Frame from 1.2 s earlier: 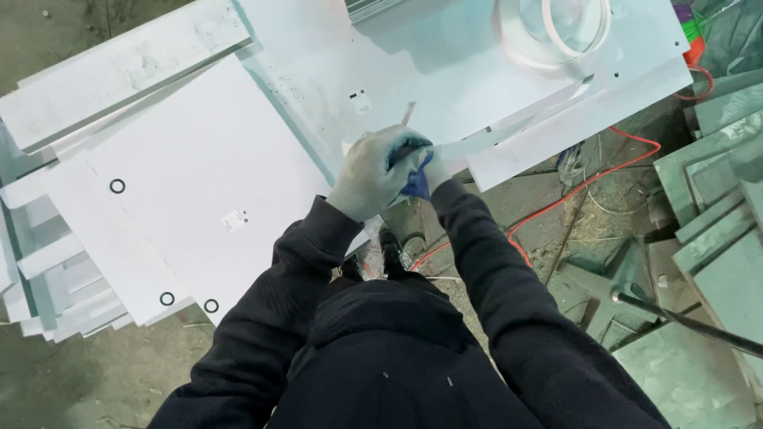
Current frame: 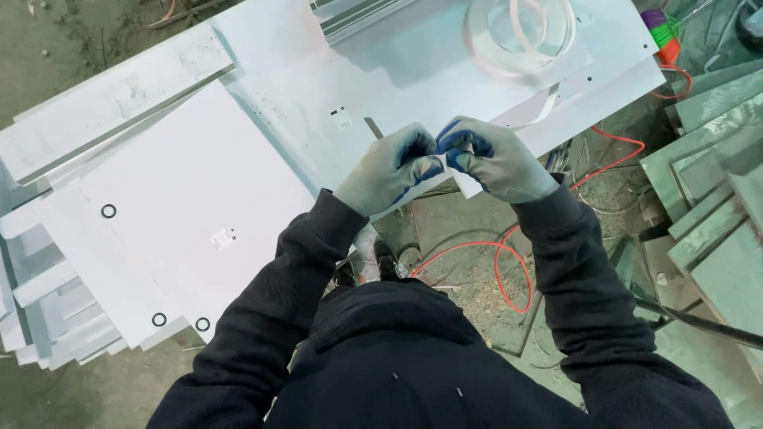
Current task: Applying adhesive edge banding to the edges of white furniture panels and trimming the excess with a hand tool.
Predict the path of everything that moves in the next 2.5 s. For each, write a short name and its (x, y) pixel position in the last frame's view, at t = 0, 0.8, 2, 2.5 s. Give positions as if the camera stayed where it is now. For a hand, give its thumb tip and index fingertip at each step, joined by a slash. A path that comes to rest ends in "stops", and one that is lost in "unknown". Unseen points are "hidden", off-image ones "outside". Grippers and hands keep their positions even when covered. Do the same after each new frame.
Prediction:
short white edge banding strip: hidden (283, 130) (257, 423) (211, 421)
roll of white edge banding: (525, 38) (523, 34) (501, 56) hidden
left hand: (444, 156)/(438, 153) (379, 141)/(369, 132) outside outside
right hand: (441, 153)/(439, 151) (436, 103)/(449, 103) (379, 71)/(388, 63) (298, 345)/(298, 338)

